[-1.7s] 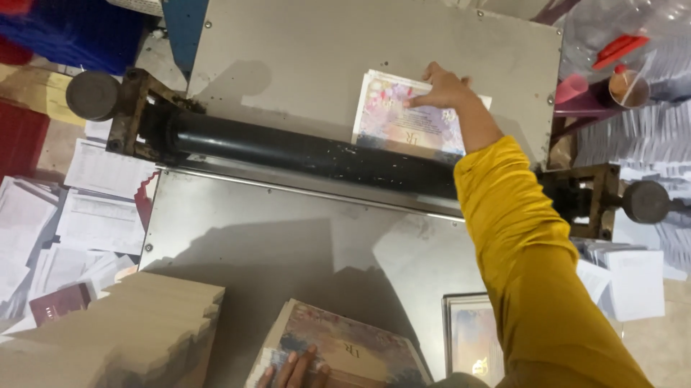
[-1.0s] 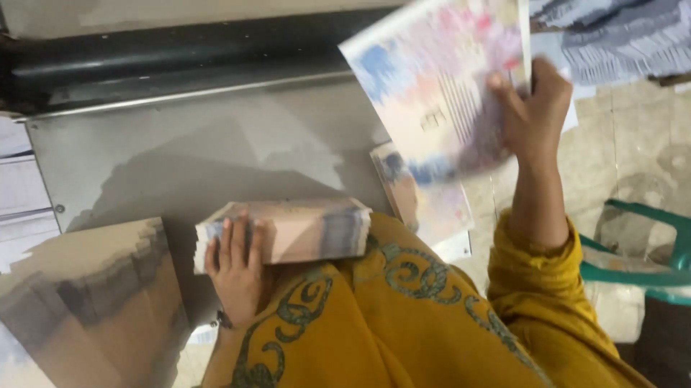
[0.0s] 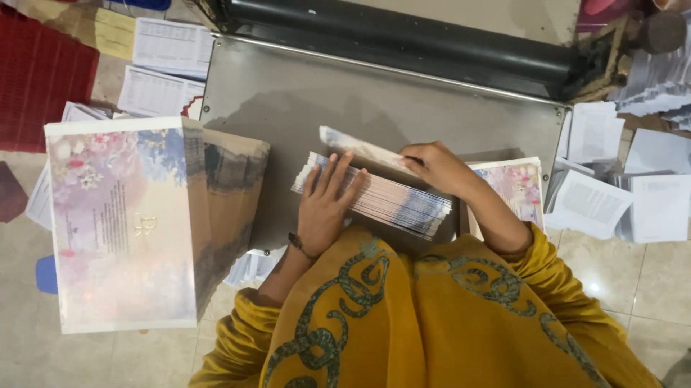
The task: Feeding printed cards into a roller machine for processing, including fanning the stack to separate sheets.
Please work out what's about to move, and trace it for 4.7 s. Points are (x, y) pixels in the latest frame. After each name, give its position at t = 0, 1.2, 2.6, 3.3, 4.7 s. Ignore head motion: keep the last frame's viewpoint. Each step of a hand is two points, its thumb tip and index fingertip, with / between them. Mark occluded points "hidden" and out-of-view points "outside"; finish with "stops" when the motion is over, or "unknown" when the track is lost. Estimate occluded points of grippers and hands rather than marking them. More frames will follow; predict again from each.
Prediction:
floral card with cream text back: hidden (375, 170) (483, 156) stops
left hand: (350, 195)/(366, 172) (346, 208)/(360, 187) (352, 197)/(366, 172) (347, 195)/(363, 175) (357, 199)/(363, 178)
right hand: (400, 164)/(397, 166) (397, 200)/(393, 188) (486, 175)/(490, 162) (413, 148)/(403, 142) (405, 146)/(401, 149)

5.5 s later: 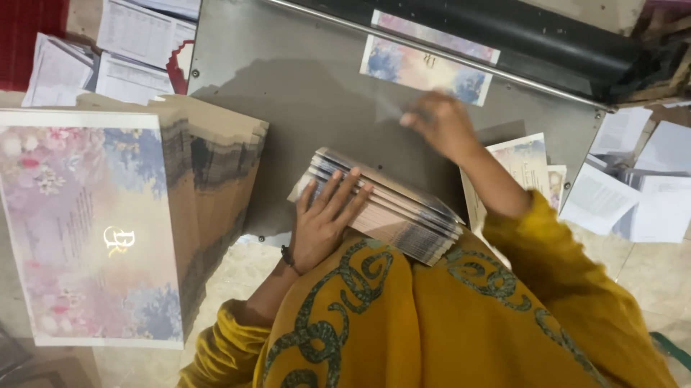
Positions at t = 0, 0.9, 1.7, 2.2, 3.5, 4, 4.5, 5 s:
floral printed card: hidden hidden (391, 151) (423, 73) hidden hidden hidden hidden
floral printed card: hidden hidden hidden hidden hidden (409, 108) (428, 65) (439, 47)
right hand: (405, 122)/(411, 117) (428, 117)/(429, 110) (420, 160)/(412, 154) (425, 119)/(422, 112) (406, 129)/(411, 120) (441, 144)/(435, 134) (409, 119)/(420, 105) (392, 192)/(386, 179)

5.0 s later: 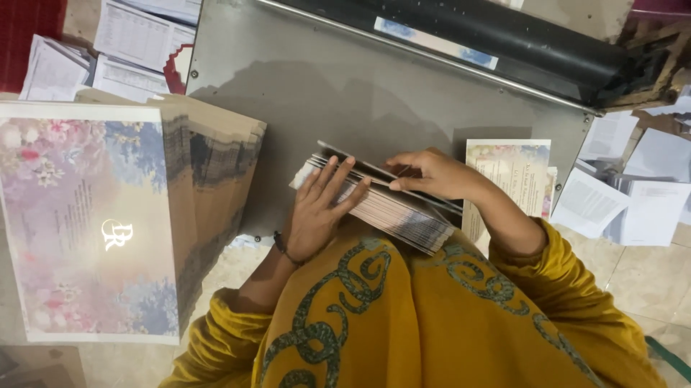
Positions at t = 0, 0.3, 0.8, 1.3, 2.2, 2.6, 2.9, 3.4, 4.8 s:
floral printed card: (387, 176) (390, 168) (398, 81) (418, 62) hidden hidden hidden hidden hidden
floral printed card: hidden hidden hidden hidden (416, 87) (430, 45) (430, 45) hidden hidden
floral printed card: hidden hidden hidden hidden hidden hidden (384, 174) (382, 160) hidden
left hand: (351, 200)/(373, 181) (351, 196)/(372, 182) (351, 206)/(363, 187) (354, 211)/(364, 188) (345, 213)/(361, 189) (353, 206)/(367, 183) (351, 203)/(365, 183) (351, 203)/(367, 185) (360, 212)/(365, 191)
right hand: (390, 185)/(383, 173) (395, 176)/(388, 163) (424, 135)/(414, 124) (410, 109)/(418, 95) (416, 125)/(411, 117) (380, 184)/(380, 174) (384, 178)/(384, 174) (394, 180)/(390, 170) (434, 142)/(425, 131)

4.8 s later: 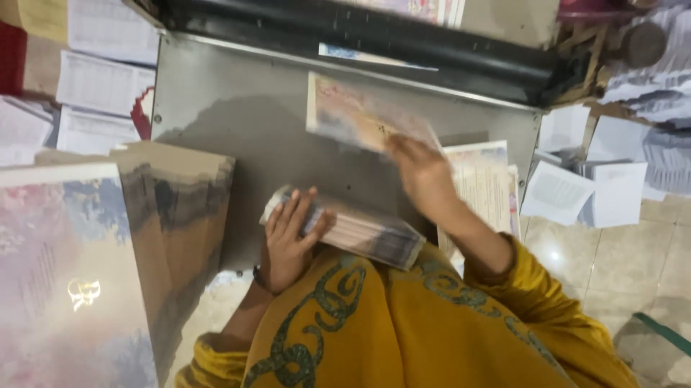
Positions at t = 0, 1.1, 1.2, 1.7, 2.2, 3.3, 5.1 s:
stack of floral cards: (345, 228) (334, 214) (335, 209) (340, 226) (337, 236) (334, 244) (333, 218)
floral card with cream text back: (478, 189) (478, 189) (478, 189) (472, 195) (477, 206) (375, 159) outside
left hand: (331, 235)/(332, 214) (318, 234)/(318, 223) (315, 230)/(311, 215) (308, 241)/(315, 232) (315, 244)/(313, 238) (315, 253)/(316, 238) (327, 237)/(313, 223)
right hand: (394, 158)/(383, 149) outside outside (487, 197)/(511, 192) (441, 220)/(457, 201) (392, 179)/(395, 184) outside

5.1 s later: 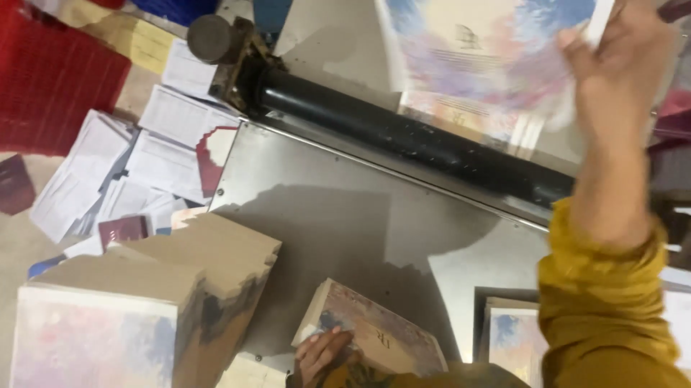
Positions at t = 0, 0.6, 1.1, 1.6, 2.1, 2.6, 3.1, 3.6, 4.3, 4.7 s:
stack of floral cards: (373, 336) hidden hidden (373, 330) (376, 346) (384, 374) (373, 382) (378, 373) (378, 373) (378, 379)
floral card with cream text back: (486, 43) (302, 190) stops
batch of floral cards: (466, 127) (466, 127) (472, 96) (480, 100) (630, 271) (529, 360) (542, 357) stops
floral printed card: hidden hidden hidden hidden hidden hidden hidden (385, 383) (447, 279) (458, 229)
right hand: (560, 45)/(569, 20) (461, 72)/(472, 48) (467, 73)/(492, 74) (477, 98)/(501, 68) (655, 316)/outside (547, 382)/(588, 379) (397, 365)/(399, 353) (397, 354)/(403, 353) (465, 306)/(461, 296) (456, 249)/(460, 245)

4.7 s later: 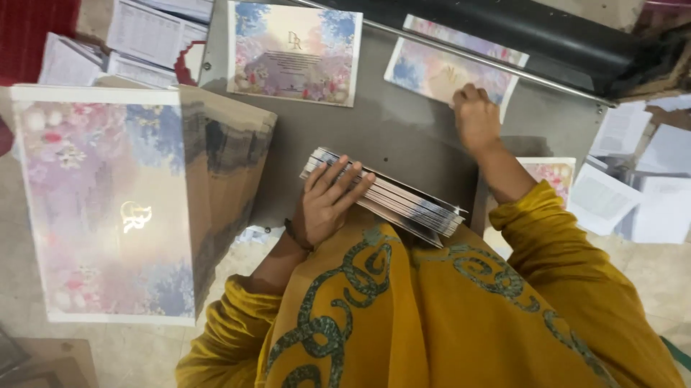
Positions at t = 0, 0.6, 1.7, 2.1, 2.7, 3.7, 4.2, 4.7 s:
floral printed card: (456, 67) (464, 40) hidden hidden hidden hidden hidden hidden
floral printed card: hidden (395, 152) (465, 41) hidden hidden hidden hidden hidden
floral printed card: hidden hidden (392, 162) (433, 110) (460, 53) hidden hidden hidden
floral printed card: hidden hidden hidden hidden (391, 173) (456, 60) hidden hidden
floral printed card: hidden hidden hidden hidden hidden (388, 161) (432, 124) (455, 59)
right hand: (453, 104)/(457, 99) (420, 160)/(418, 161) (415, 169)/(411, 165) (441, 153)/(436, 142) (400, 193)/(396, 176) (391, 186)/(396, 161) (437, 157)/(431, 147) (401, 179)/(399, 162)

